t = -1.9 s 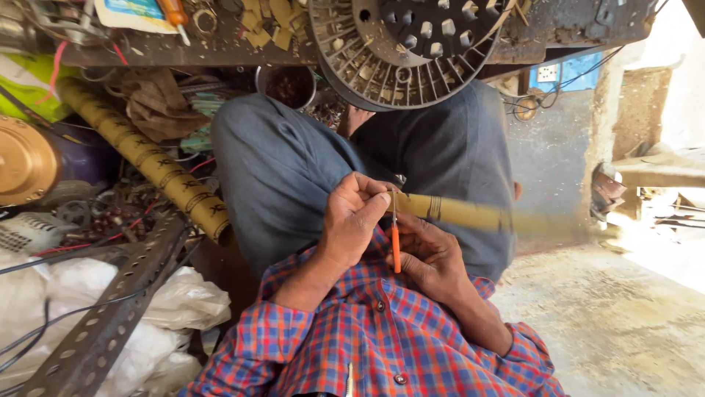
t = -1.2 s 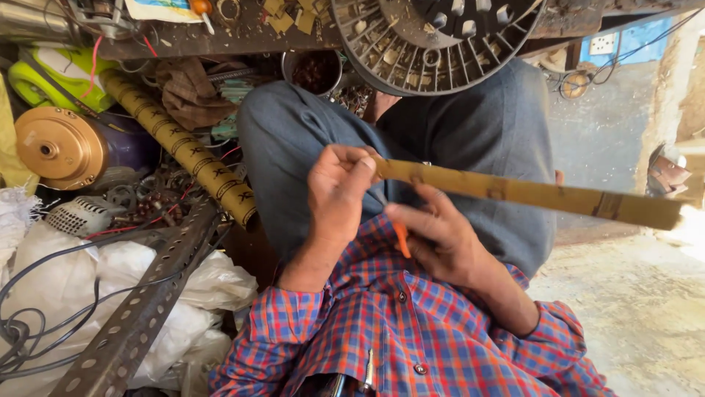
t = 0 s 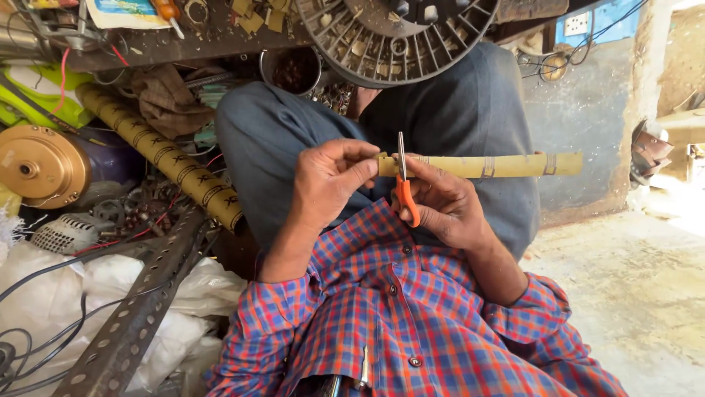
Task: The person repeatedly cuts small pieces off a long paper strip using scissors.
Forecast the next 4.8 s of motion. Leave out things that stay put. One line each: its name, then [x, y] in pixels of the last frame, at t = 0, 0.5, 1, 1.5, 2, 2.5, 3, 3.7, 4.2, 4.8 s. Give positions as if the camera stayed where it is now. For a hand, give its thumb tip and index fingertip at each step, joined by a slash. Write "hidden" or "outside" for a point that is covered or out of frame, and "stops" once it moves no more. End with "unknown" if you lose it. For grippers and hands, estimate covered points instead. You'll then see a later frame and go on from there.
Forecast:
orange-handled scissors: [404, 187] [402, 188] [410, 227] [411, 218] [410, 212] [401, 216] [393, 223] [413, 185] [418, 184] [419, 179]
long yellow-brown paper strip: [479, 165] [477, 161] [473, 134] [489, 148] [490, 149] [481, 162] [486, 185] [487, 177] [466, 164] [470, 155]
left hand: [373, 162]/[376, 149] [382, 162]/[382, 151] [371, 153]/[373, 141] [386, 160]/[387, 150] [393, 161]/[396, 154] [386, 175]/[390, 169] [359, 153]/[355, 147] outside [372, 166]/[371, 149] [376, 161]/[377, 150]
right hand: [408, 214]/[406, 159] [408, 216]/[403, 161] [415, 250]/[410, 196] [413, 244]/[403, 196] [411, 237]/[403, 194] [405, 240]/[395, 198] [399, 238]/[394, 202] [411, 206]/[416, 162] stops

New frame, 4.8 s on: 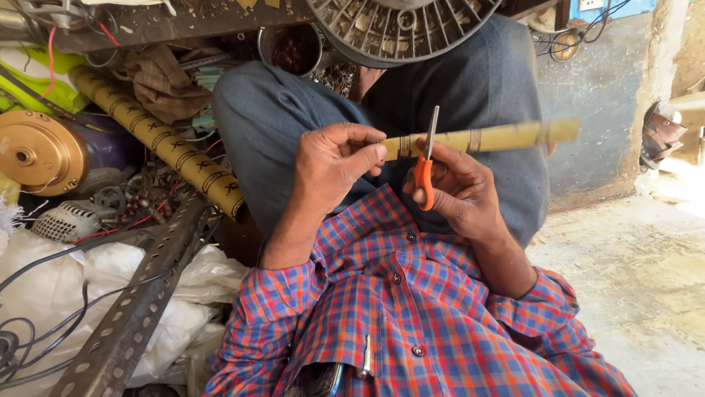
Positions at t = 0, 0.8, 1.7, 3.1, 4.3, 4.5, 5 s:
orange-handled scissors: [425, 165] [409, 196] [405, 195] [428, 175] [411, 209] [411, 197] [404, 196]
long yellow-brown paper strip: [479, 140] [500, 129] [488, 134] [484, 161] [473, 117] [483, 128] [465, 128]
left hand: [380, 147]/[381, 135] [388, 148]/[387, 137] [387, 154]/[387, 146] [313, 87]/[311, 73] [372, 134]/[371, 124] [380, 141]/[380, 131] [380, 146]/[380, 137]
right hand: [421, 197]/[423, 143] [412, 228]/[403, 174] [411, 222]/[404, 174] [427, 205]/[431, 154] [413, 240]/[404, 187] [413, 227]/[404, 174] [407, 221]/[397, 174]

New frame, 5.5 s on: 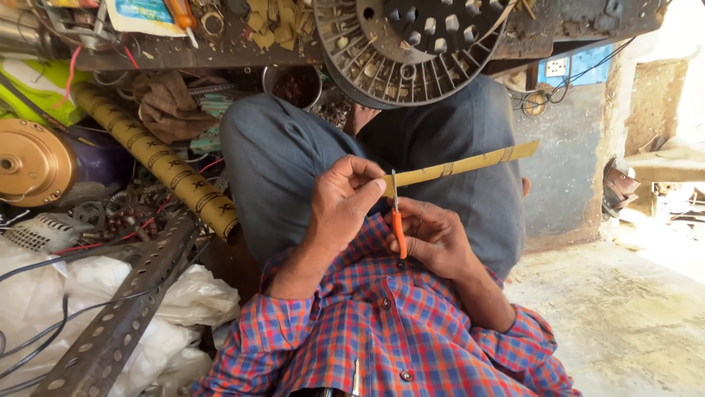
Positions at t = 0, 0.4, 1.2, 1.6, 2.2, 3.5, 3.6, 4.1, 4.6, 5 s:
orange-handled scissors: [397, 218] [391, 223] [422, 202] [423, 198] [405, 220] [400, 215] [400, 214] [398, 213] [390, 214] [414, 209]
long yellow-brown paper strip: [459, 167] [459, 177] [463, 193] [454, 184] [446, 146] [459, 156] [459, 156] [453, 159] [395, 183] [459, 197]
left hand: [383, 179]/[382, 173] [362, 165]/[358, 158] [258, 10]/[250, 3] [383, 182]/[384, 167] [363, 162]/[363, 153] [378, 168]/[377, 160] [378, 169]/[377, 160] [374, 172]/[377, 164] [375, 174]/[371, 168] [382, 175]/[382, 170]
right hand: [400, 244]/[395, 202] [397, 245]/[392, 208] [415, 225]/[421, 180] [416, 226]/[418, 177] [408, 244]/[400, 198] [404, 243]/[396, 195] [404, 243]/[396, 194] [402, 236]/[394, 193] [392, 234]/[386, 196] [408, 229]/[415, 188]

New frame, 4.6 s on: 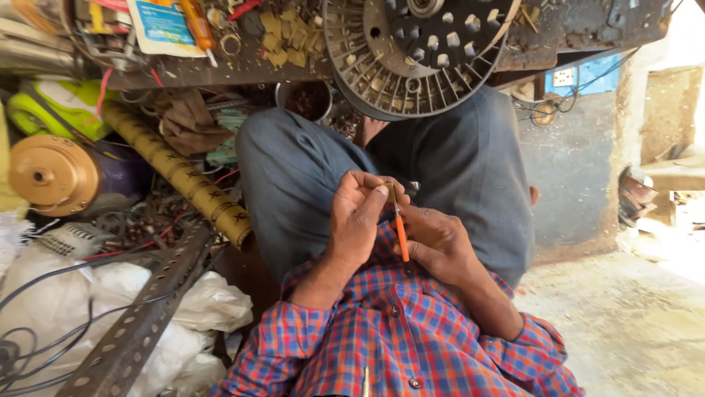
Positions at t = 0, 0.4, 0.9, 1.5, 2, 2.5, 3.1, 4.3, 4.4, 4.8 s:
orange-handled scissors: [399, 226] [422, 221] [425, 212] [421, 213] [419, 213] [413, 238] [405, 228] [400, 233] [399, 234] [419, 234]
long yellow-brown paper strip: [403, 196] [466, 209] [464, 202] [453, 201] [454, 192] [442, 168] [453, 176] [453, 184] [448, 216] [454, 215]
left hand: [384, 187]/[380, 182] [391, 188]/[391, 183] [279, 18]/[272, 11] [390, 196]/[392, 182] [390, 190]/[390, 183] [375, 178]/[375, 172] [386, 182]/[385, 176] [385, 195]/[383, 188] [381, 196]/[379, 190] [388, 189]/[386, 184]
right hand: [401, 246]/[395, 209] [417, 241]/[423, 201] [423, 236]/[427, 193] [421, 240]/[421, 194] [421, 240]/[423, 197] [417, 262]/[407, 218] [410, 255]/[401, 209] [404, 254]/[395, 216] [402, 255]/[393, 218] [420, 244]/[421, 207]

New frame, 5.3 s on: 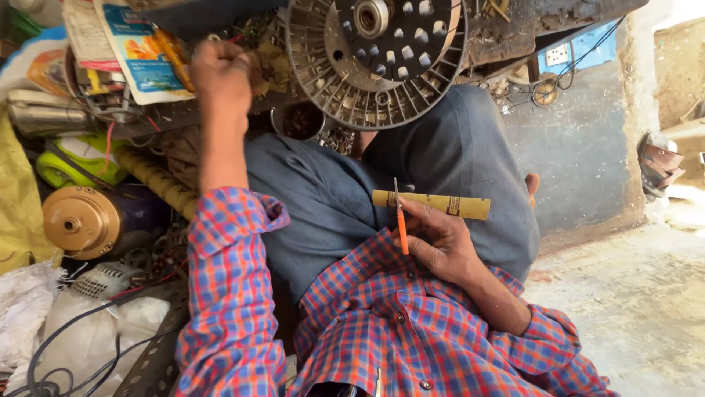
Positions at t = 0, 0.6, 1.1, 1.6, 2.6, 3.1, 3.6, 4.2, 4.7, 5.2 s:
orange-handled scissors: [401, 221] [400, 219] [398, 219] [389, 238] [389, 230] [408, 217] [406, 216] [407, 209] [405, 211] [394, 230]
long yellow-brown paper strip: [431, 204] [422, 202] [416, 190] [412, 177] [432, 202] [427, 203] [424, 204] [418, 198] [411, 181] [394, 168]
left hand: [246, 51]/[237, 44] [369, 202]/[368, 188] [361, 195]/[361, 186] [355, 189]/[354, 181] [372, 197]/[368, 192] [363, 189]/[364, 188] [234, 54]/[228, 61] [375, 203]/[375, 191] [362, 193]/[361, 187] [348, 187]/[346, 180]
right hand: [404, 241]/[399, 201] [406, 243]/[397, 200] [403, 243]/[399, 199] [394, 266]/[381, 217] [391, 249]/[383, 212] [406, 238]/[407, 200] [405, 240]/[406, 197] [406, 235]/[404, 190] [403, 236]/[402, 191] [400, 259]/[386, 213]

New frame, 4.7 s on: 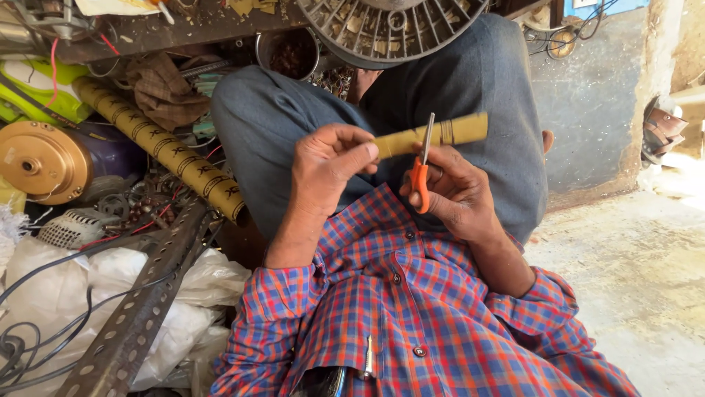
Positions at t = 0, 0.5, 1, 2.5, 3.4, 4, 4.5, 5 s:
orange-handled scissors: [421, 170] [405, 192] [412, 201] [392, 196] [424, 171] [419, 165] [402, 193] [397, 188]
long yellow-brown paper strip: [430, 136] [414, 119] [417, 123] [417, 174] [432, 151] [421, 147] [406, 120] [415, 132]
left hand: [372, 147]/[371, 140] [357, 138]/[356, 130] [358, 143]/[355, 134] [368, 158]/[363, 151] outside [376, 152]/[377, 138] [357, 133]/[356, 121] [368, 141]/[369, 129]
right hand: [416, 199]/[418, 147] [409, 224]/[398, 171] [420, 233]/[403, 183] [393, 218]/[388, 179] [424, 198]/[426, 148] [419, 196]/[418, 144] [409, 220]/[397, 171] [403, 218]/[391, 166]

